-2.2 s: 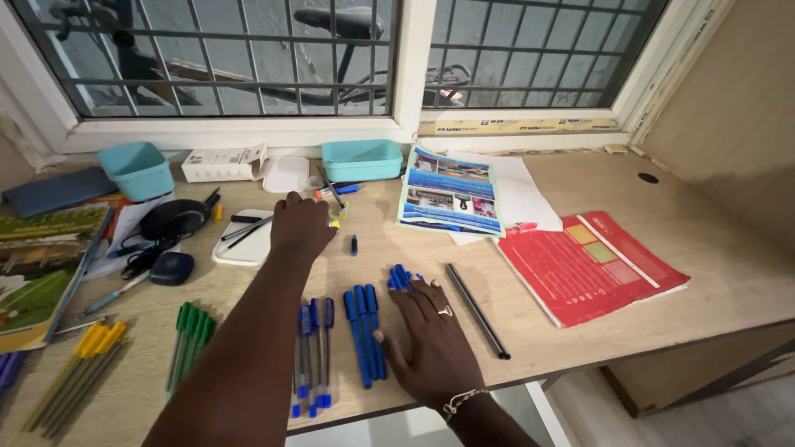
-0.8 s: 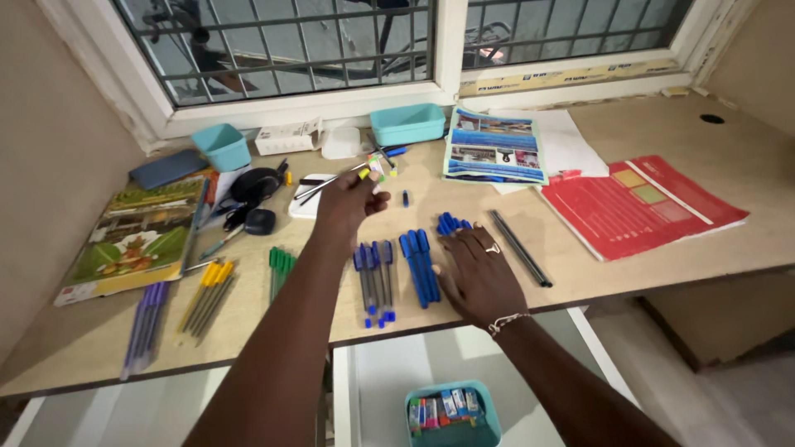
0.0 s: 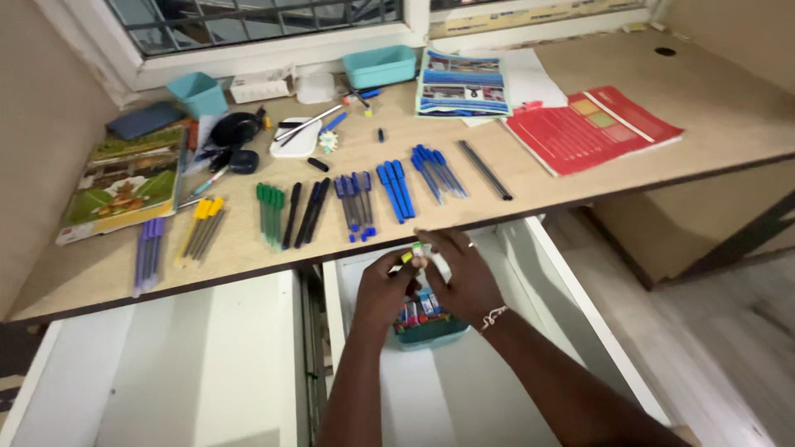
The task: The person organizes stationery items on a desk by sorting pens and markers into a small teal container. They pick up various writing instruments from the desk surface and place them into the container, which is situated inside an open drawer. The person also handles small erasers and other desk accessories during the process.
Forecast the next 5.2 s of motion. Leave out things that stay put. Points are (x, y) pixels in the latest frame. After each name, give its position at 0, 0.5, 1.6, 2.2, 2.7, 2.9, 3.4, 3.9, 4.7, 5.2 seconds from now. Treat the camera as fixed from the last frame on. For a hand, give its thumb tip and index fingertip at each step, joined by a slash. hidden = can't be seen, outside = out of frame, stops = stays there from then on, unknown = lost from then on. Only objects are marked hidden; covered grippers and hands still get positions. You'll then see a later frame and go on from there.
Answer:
yellow-capped pencil lead case: (406, 260) (401, 281) (407, 297) (419, 309) (423, 312) (423, 320) stops
green-capped pencil lead case: (419, 255) (423, 292) hidden hidden hidden hidden hidden hidden hidden (417, 328)
left hand: (419, 261)/(418, 255) (414, 282)/(405, 276) (415, 300)/(405, 294) (421, 300)/(410, 295) (410, 298)/(403, 293) (407, 309)/(401, 302) (400, 323)/(399, 310) (401, 325)/(400, 313) (407, 338)/(402, 315) (403, 338)/(400, 327)
right hand: (427, 264)/(418, 231) (435, 312)/(422, 280) (430, 340)/(425, 321) (436, 337)/(425, 289) (433, 333)/(427, 302) (442, 342)/(433, 315) (433, 348)/(426, 314) (433, 345)/(434, 322) (455, 340)/(440, 304) (464, 334)/(446, 295)

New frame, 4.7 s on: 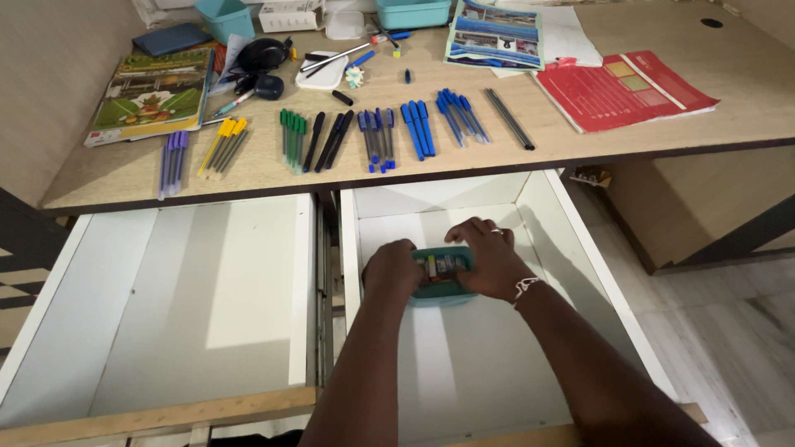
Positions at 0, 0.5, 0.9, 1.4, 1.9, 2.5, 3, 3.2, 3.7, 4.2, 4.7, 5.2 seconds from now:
right hand: (460, 278)/(449, 244) (469, 278)/(455, 240) (471, 278)/(462, 244) (474, 281)/(459, 241) (484, 270)/(472, 238) (475, 266)/(473, 250) (471, 269)/(475, 259) (472, 267)/(474, 258) (478, 267)/(471, 261) (480, 258)/(479, 257) (475, 264)/(475, 258) (461, 285)/(470, 257)

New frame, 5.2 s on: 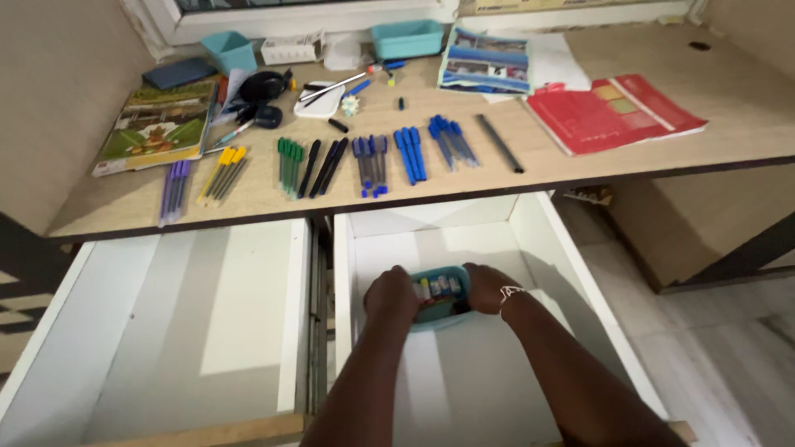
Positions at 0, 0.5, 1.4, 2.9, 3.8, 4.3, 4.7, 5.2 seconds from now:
small yellow eraser: (390, 82) (390, 82) (390, 82) hidden (407, 284) (410, 304) hidden hidden
left hand: (419, 299)/(400, 285) (399, 225)/(388, 213) (322, 173)/(276, 135) (324, 172)/(282, 137) (321, 172)/(280, 144) (320, 172)/(287, 152) stops
right hand: (455, 307)/(465, 278) (438, 213)/(451, 203) (389, 125)/(403, 107) (429, 108)/(433, 102) (414, 288)/(413, 277) (421, 304)/(423, 298) (425, 310)/(428, 308) (420, 309)/(430, 298)

